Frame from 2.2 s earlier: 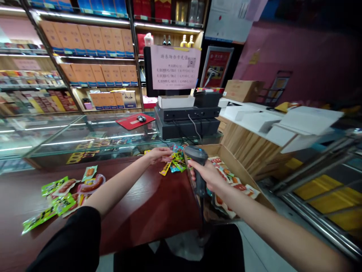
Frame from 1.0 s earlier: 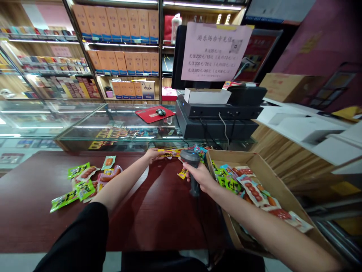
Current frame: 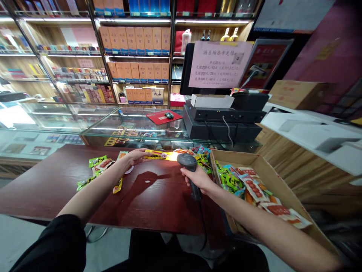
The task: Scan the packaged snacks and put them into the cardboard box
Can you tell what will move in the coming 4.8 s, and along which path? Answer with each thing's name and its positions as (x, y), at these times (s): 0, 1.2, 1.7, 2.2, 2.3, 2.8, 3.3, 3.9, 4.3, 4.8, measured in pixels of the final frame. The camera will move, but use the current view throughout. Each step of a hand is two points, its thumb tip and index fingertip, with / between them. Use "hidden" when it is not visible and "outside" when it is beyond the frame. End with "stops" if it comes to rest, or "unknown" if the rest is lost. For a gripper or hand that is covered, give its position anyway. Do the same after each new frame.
gray handheld barcode scanner: (191, 171) (267, 191) (215, 167) (212, 168) (211, 170) (197, 172) (192, 170) (215, 172) (304, 205) (267, 192)
long yellow snack stick packet: (161, 155) (228, 167) (239, 177) (239, 177) (239, 177) (239, 177) (239, 177) (239, 177) hidden hidden
long yellow snack stick packet: (190, 167) (190, 167) (190, 167) (191, 166) (188, 166) (168, 154) (165, 156) (182, 154) (253, 175) (246, 178)
left hand: (154, 154)/(153, 151) (214, 156)/(213, 155) (188, 157)/(185, 156) (190, 170)/(186, 167) (187, 171)/(184, 169) (164, 156)/(162, 154) (161, 157)/(160, 156) (178, 155)/(178, 154) (249, 168)/(242, 168) (215, 150)/(211, 154)
right hand: (180, 170)/(183, 173) (250, 178)/(251, 183) (203, 161)/(207, 164) (201, 163)/(204, 165) (200, 164)/(204, 166) (188, 169)/(191, 172) (181, 169)/(185, 171) (203, 167)/(206, 171) (279, 188)/(283, 194) (249, 180)/(250, 184)

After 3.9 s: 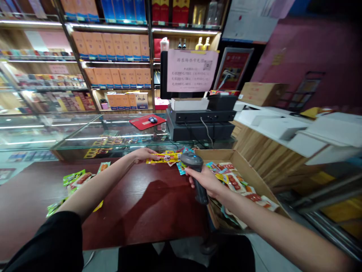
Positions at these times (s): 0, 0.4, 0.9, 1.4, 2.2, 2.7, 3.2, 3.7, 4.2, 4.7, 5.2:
gray handheld barcode scanner: (195, 172) (267, 192) (239, 185) (186, 165) (185, 165) (184, 171) (180, 174) (201, 176) (287, 202) (214, 178) (182, 170)
long yellow snack stick packet: (163, 159) (217, 170) (224, 181) stops
small yellow sausage packet: hidden hidden (172, 158) (172, 158) (171, 155) (167, 158) (161, 162) (176, 161) (235, 176) hidden hidden
left hand: (160, 159)/(161, 158) (224, 165)/(219, 165) (194, 150)/(191, 154) (158, 151)/(157, 155) (172, 157)/(166, 154) (167, 157)/(162, 155) (161, 164)/(159, 159) (177, 161)/(175, 157) (248, 172)/(241, 170) (183, 154)/(180, 154) (170, 164)/(168, 161)
right hand: (184, 169)/(187, 172) (247, 180)/(252, 184) (224, 175)/(226, 179) (175, 163)/(179, 166) (175, 163)/(179, 165) (173, 169)/(177, 170) (171, 174)/(174, 177) (190, 173)/(193, 175) (263, 184)/(266, 189) (202, 172)/(205, 176) (171, 167)/(175, 168)

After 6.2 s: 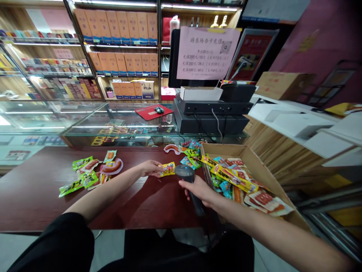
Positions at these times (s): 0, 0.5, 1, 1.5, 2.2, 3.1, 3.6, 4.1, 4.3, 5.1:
gray handheld barcode scanner: (189, 184) (193, 190) (193, 185) (222, 186) (256, 189) (190, 157) (188, 171) (200, 184) (196, 183) (282, 201)
small yellow sausage packet: (167, 169) (173, 173) (171, 167) (188, 163) (219, 164) hidden hidden hidden hidden hidden
curved sausage in red pack: (171, 148) (171, 148) (171, 148) (171, 148) (171, 148) (175, 150) (166, 159) (176, 163) (175, 161) (232, 155)
left hand: (166, 171)/(165, 169) (177, 174)/(175, 170) (175, 168)/(168, 164) (191, 164)/(187, 160) (216, 153)/(213, 150) (170, 151)/(172, 150) (169, 163)/(169, 163) (174, 163)/(172, 161) (173, 161)/(171, 158) (235, 152)/(230, 147)
right hand: (178, 182)/(183, 182) (184, 190)/(187, 190) (183, 183)/(186, 183) (209, 179)/(211, 182) (241, 177)/(240, 181) (181, 154)/(184, 156) (177, 170)/(182, 171) (190, 183)/(193, 186) (187, 183)/(189, 186) (265, 191)/(258, 196)

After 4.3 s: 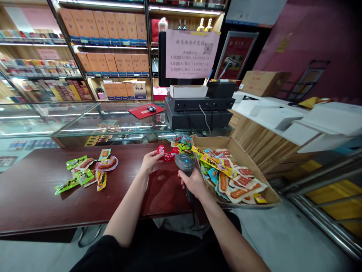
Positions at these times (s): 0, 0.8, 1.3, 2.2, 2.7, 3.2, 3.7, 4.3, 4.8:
gray handheld barcode scanner: (186, 171) (252, 174) (221, 169) (187, 165) (175, 158) (165, 152) (180, 153) (274, 169) (224, 153)
curved sausage in red pack: (167, 154) (219, 145) (249, 166) stops
small blue snack packet: (180, 156) (180, 156) (180, 156) (166, 154) (157, 145) (157, 146) (161, 147) (234, 153) hidden
left hand: (165, 153)/(164, 151) (218, 140)/(214, 137) (185, 143)/(182, 141) (169, 155)/(167, 151) (158, 146)/(156, 143) (158, 147)/(157, 142) (163, 145)/(162, 142) (233, 147)/(229, 141) (188, 139)/(186, 135)
right hand: (179, 171)/(181, 174) (239, 167)/(235, 174) (212, 164)/(210, 171) (179, 161)/(182, 167) unknown

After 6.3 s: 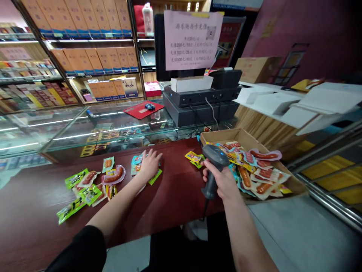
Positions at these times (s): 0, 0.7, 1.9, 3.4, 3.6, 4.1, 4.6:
gray handheld barcode scanner: (214, 166) (194, 178) (214, 185) (197, 164) (171, 167) (165, 166) (207, 165)
small yellow snack packet: (193, 158) (168, 173) (184, 164) (253, 157) stops
green snack packet: hidden hidden hidden (173, 153) (151, 152) (148, 151) (176, 147)
green snack packet: (155, 176) hidden (145, 190) stops
left hand: (162, 161)/(165, 155) (169, 170)/(169, 164) (186, 166)/(180, 160) (176, 155)/(171, 152) (153, 153)/(150, 150) (148, 153)/(144, 151) (176, 147)/(171, 144)
right hand: (204, 160)/(205, 161) (183, 175)/(185, 174) (211, 188)/(209, 186) (190, 167)/(191, 167) (165, 171)/(168, 170) (159, 170)/(163, 171) (198, 167)/(200, 169)

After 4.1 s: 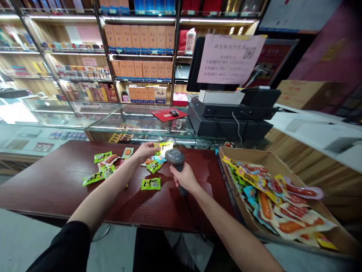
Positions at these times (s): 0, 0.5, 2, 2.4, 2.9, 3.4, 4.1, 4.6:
gray handheld barcode scanner: (177, 165) (219, 172) (188, 181) (184, 184) (188, 186) (332, 225) (293, 212) (238, 186)
open shallow cardboard box: (276, 198) (276, 198) (276, 198) (276, 198) (276, 198) (276, 198) (233, 187) (190, 175)
long yellow snack stick packet: (253, 181) (253, 181) (253, 181) (253, 181) (253, 181) (239, 177) (216, 171) (175, 167)
curved sausage in red pack: (303, 191) (303, 191) (303, 191) (303, 191) (303, 191) (288, 186) (264, 178) (210, 165)
small yellow snack packet: (280, 184) (280, 184) (280, 184) (280, 184) (280, 184) (265, 180) (242, 175) (196, 164)
green snack packet: (165, 147) (191, 149) (281, 219) (281, 219) (281, 219) (262, 212) (238, 204) (188, 192)
green snack packet: (151, 184) (151, 184) (151, 184) (161, 172) (168, 168) (281, 186) (229, 216) (175, 203)
left hand: (164, 148)/(161, 147) (192, 149)/(187, 147) (150, 188)/(150, 179) (160, 175)/(157, 174) (167, 170)/(165, 166) (271, 177)/(259, 170) (210, 190)/(205, 185) (155, 147)/(151, 149)
right hand: (170, 167)/(174, 169) (210, 171)/(211, 175) (179, 183)/(183, 184) (176, 187)/(180, 188) (182, 190)/(185, 191) (308, 214)/(304, 219) (277, 206)/(272, 197) (221, 191)/(219, 181)

